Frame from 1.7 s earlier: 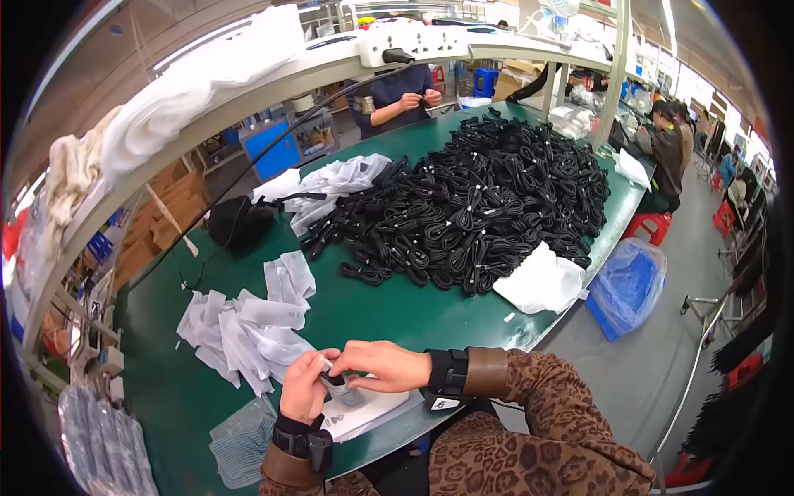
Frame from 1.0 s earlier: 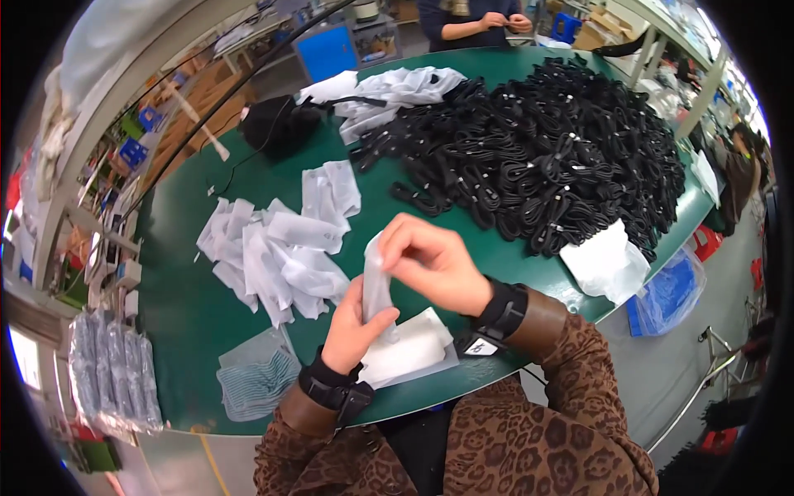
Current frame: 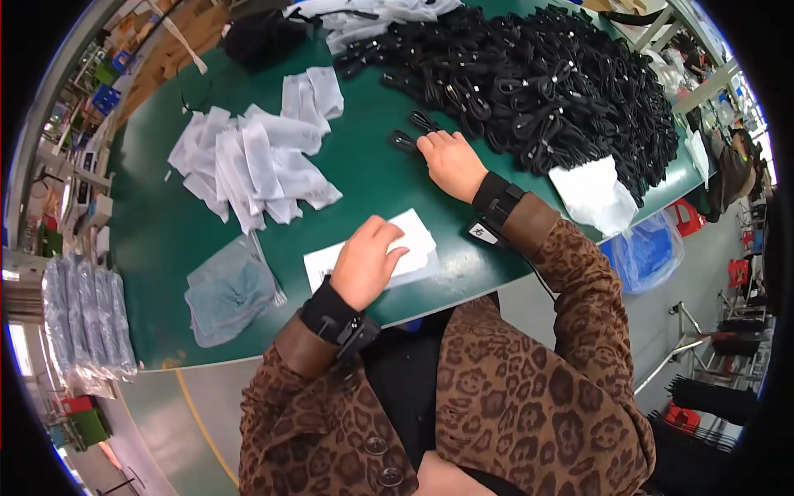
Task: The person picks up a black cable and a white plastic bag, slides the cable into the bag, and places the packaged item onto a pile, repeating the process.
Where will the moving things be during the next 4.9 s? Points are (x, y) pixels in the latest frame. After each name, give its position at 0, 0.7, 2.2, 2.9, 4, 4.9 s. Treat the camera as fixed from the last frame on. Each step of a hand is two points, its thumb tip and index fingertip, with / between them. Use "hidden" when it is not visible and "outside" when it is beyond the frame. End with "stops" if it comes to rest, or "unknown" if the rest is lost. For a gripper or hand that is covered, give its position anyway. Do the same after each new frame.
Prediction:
coiled black cable: (412, 145) (447, 235) (444, 230) (422, 248) (379, 213) hidden
white plastic bag: (370, 252) (367, 252) (360, 250) (353, 239) (376, 239) hidden
coiled black cable: (427, 125) (447, 150) (447, 150) (447, 150) (447, 150) (443, 182)
left hand: (403, 255)/(399, 240) (407, 247)/(400, 244) (401, 256)/(399, 248) (394, 248)/(390, 244) (352, 193)/(361, 192) (412, 257)/(405, 251)
right hand: (429, 165)/(426, 151) (454, 245)/(451, 224) (449, 242)/(449, 222) (443, 254)/(428, 240) (388, 233)/(382, 223) (454, 190)/(453, 176)

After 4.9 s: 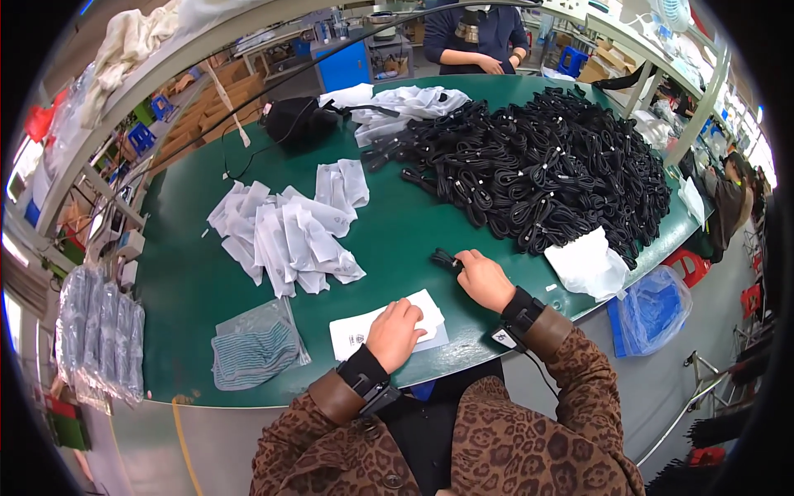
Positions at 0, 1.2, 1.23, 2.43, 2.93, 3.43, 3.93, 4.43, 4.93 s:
coiled black cable: (452, 263) (448, 313) (448, 313) hidden hidden hidden hidden hidden hidden
white plastic bag: (380, 322) (383, 318) (384, 317) (298, 222) stops
coiled black cable: hidden hidden hidden (459, 225) (451, 281) (445, 310) (454, 320) (357, 263) hidden
white plastic bag: hidden hidden hidden hidden (380, 321) (378, 320) (380, 311) (357, 259) (315, 269)
coiled black cable: hidden hidden hidden (466, 214) (443, 254) (443, 254) (443, 254) (444, 253) (441, 263)
left hand: (423, 328)/(416, 323) (414, 315)/(414, 310) (413, 314)/(413, 309) (348, 262)/(344, 250) (419, 316)/(413, 312) (412, 311)/(408, 310) (418, 320)/(416, 316) (325, 240)/(334, 239) (421, 317)/(418, 310)
right hand: (461, 270)/(460, 258) (448, 315)/(441, 302) (447, 315)/(440, 303) (470, 226)/(474, 215) (462, 290)/(457, 269) (466, 318)/(449, 305) (451, 320)/(442, 310) (447, 272)/(441, 250) (450, 275)/(453, 256)

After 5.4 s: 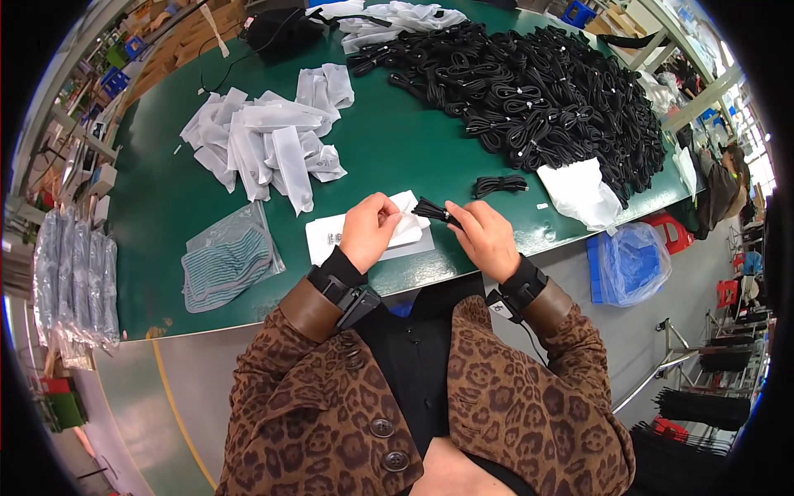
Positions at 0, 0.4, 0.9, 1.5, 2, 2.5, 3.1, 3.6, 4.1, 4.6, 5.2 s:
coiled black cable: (438, 213) (443, 232) (431, 227) (420, 223) (408, 210) (416, 213) (410, 209) (420, 203) (420, 206) (388, 200) (349, 155)
white plastic bag: (357, 227) (365, 220) (353, 203) (374, 213) (374, 208) (379, 212) (384, 211) (376, 216) (383, 235) (376, 234) (349, 155)
left hand: (397, 217)/(393, 213) (404, 226)/(404, 223) (390, 219)/(391, 215) (388, 211)/(387, 206) (383, 203)/(380, 200) (381, 199)/(379, 199) (384, 198)/(382, 199) (387, 181)/(384, 187) (398, 194)/(399, 194) (379, 170)/(398, 175) (337, 131)/(323, 124)
right hand: (454, 226)/(449, 204) (442, 228)/(438, 226) (441, 218)/(432, 232) (430, 239)/(417, 221) (429, 220)/(417, 203) (429, 222)/(409, 220) (420, 209)/(415, 199) (414, 205)/(426, 184) (413, 219)/(417, 200) (409, 215)/(407, 189) (465, 154)/(463, 139)

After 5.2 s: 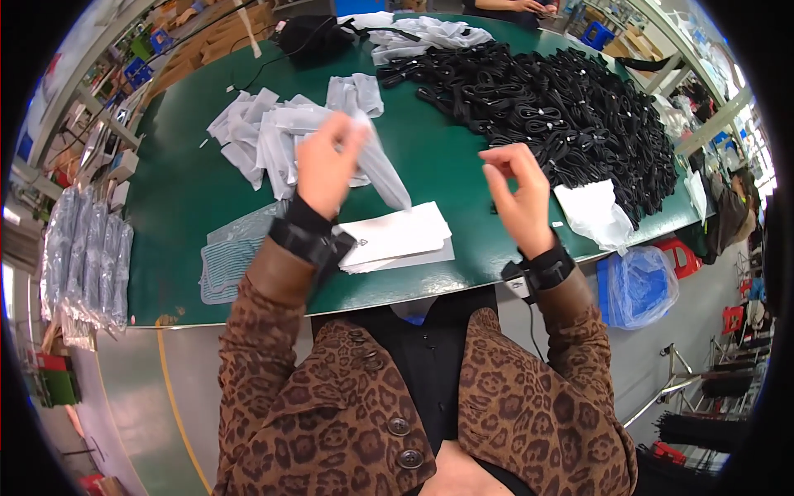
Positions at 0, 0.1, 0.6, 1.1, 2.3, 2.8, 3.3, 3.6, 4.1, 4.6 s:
coiled black cable: (378, 165) (333, 133) hidden hidden hidden hidden hidden hidden hidden hidden
white plastic bag: (378, 165) (333, 132) hidden hidden hidden hidden hidden hidden hidden hidden
coiled black cable: (496, 207) (496, 207) (507, 199) (534, 215) (515, 212) (499, 215) (466, 220) (458, 222) (449, 226) (459, 225)
white plastic bag: (392, 233) (392, 233) (392, 233) (392, 233) (392, 233) (392, 233) (383, 234) (382, 233) (380, 235) (385, 211)
pile of bagged cables: (285, 134) (285, 134) (290, 131) (287, 113) (264, 124) stops
left hand: (369, 140)/(355, 132) (321, 126)/(305, 109) (339, 196)/(358, 160) (288, 147)/(299, 127) (273, 271)/(263, 254) (335, 242)/(334, 229) (423, 230)/(420, 224) (421, 226)/(416, 224) (414, 226)/(411, 222) (427, 224)/(425, 219)
right hand: (490, 170)/(488, 156) (499, 176)/(500, 161) (496, 216)/(498, 192) (515, 236)/(520, 210) (520, 224)/(527, 204) (501, 225)/(505, 209) (465, 234)/(468, 212) (463, 238)/(465, 213) (463, 241)/(460, 220) (454, 234)/(454, 217)

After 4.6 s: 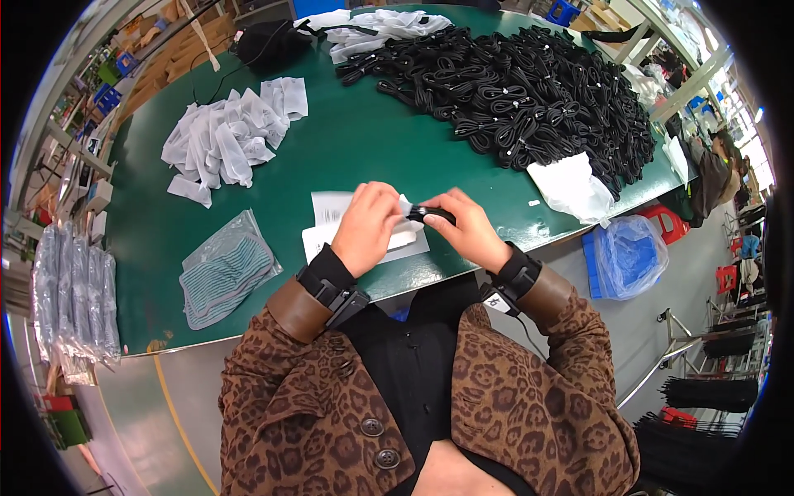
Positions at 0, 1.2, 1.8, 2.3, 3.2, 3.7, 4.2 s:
coiled black cable: (429, 215) (296, 142) hidden hidden hidden hidden hidden
white plastic bag: (354, 208) (293, 141) (285, 135) (285, 135) (285, 135) hidden hidden
coiled black cable: hidden hidden (511, 149) (430, 205) (395, 210) hidden hidden
white plastic bag: hidden (357, 232) (357, 232) (354, 230) (378, 234) (265, 141) (265, 139)
coiled black cable: hidden hidden hidden hidden hidden (496, 152) (440, 193)
left hand: (397, 217)/(394, 212) (283, 148)/(282, 141) (394, 226)/(389, 223) (385, 217)/(379, 217) (381, 191)/(380, 189) (320, 160)/(306, 142) (394, 225)/(386, 223)
right hand: (426, 224)/(425, 207) (476, 142)/(481, 122) (502, 151)/(514, 146) (445, 216)/(445, 198) (413, 215)/(415, 198) (500, 160)/(493, 148) (443, 207)/(438, 177)

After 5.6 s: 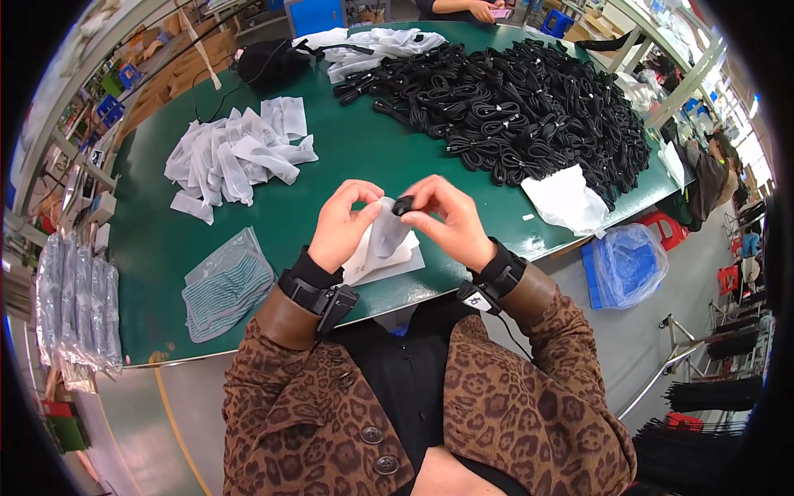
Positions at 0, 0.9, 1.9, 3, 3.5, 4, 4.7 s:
white plastic bag: (386, 233) (301, 162) stops
coiled black cable: hidden (455, 158) (421, 235) (377, 223) (377, 229) (410, 216) hidden
white plastic bag: hidden (355, 249) (391, 237) (372, 238) (381, 242) (408, 213) (261, 192)
left hand: (378, 207)/(375, 205) (393, 246)/(386, 242) (395, 233)/(392, 230) (371, 191)/(386, 192) (370, 189)/(385, 193) (387, 196)/(406, 195) (395, 247)/(387, 239)
right hand: (407, 220)/(404, 193) (456, 173)/(461, 157) (419, 235)/(418, 222) (396, 222)/(393, 207) (394, 230)/(396, 223) (416, 172)/(418, 175) (459, 180)/(466, 168)

